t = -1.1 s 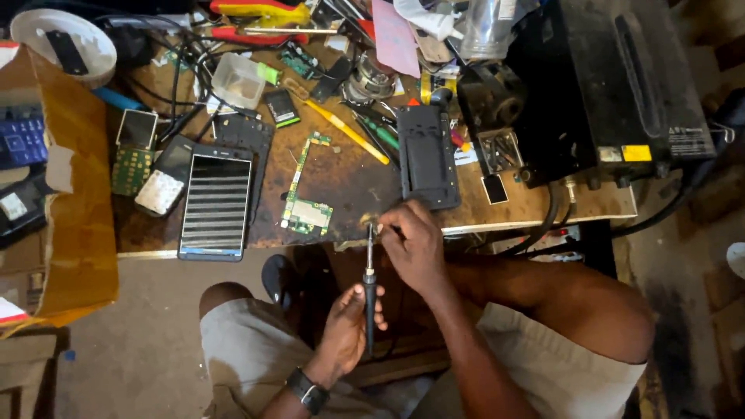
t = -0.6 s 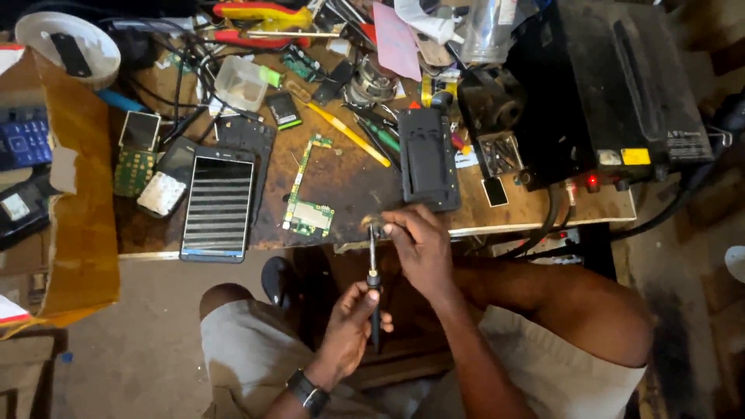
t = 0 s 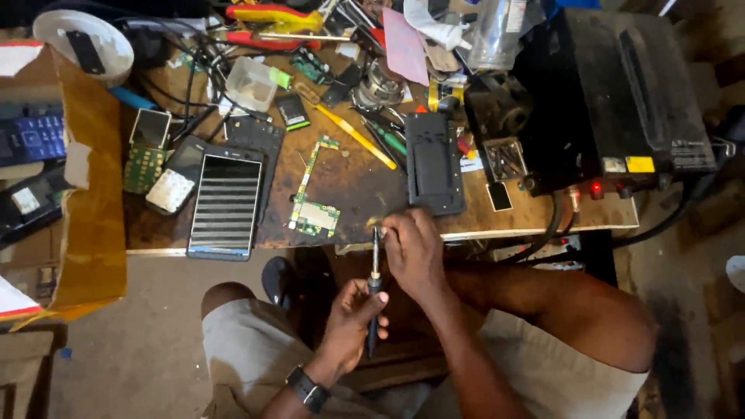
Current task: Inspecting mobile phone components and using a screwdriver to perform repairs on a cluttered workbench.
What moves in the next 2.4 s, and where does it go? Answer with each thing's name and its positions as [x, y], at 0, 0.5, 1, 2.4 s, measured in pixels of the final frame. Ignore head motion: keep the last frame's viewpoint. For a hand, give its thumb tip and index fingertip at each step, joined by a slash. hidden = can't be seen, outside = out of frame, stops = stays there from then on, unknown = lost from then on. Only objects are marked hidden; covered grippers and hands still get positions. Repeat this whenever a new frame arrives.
black-handled soldering iron: [375, 291] [373, 289] [370, 294] [429, 307]
left hand: [387, 294]/[372, 295] [381, 293]/[372, 297] [374, 304]/[370, 300] [435, 313]/[428, 307]
right hand: [391, 229]/[389, 225] [407, 231]/[401, 226] [681, 322]/[685, 309] [447, 347]/[455, 296]

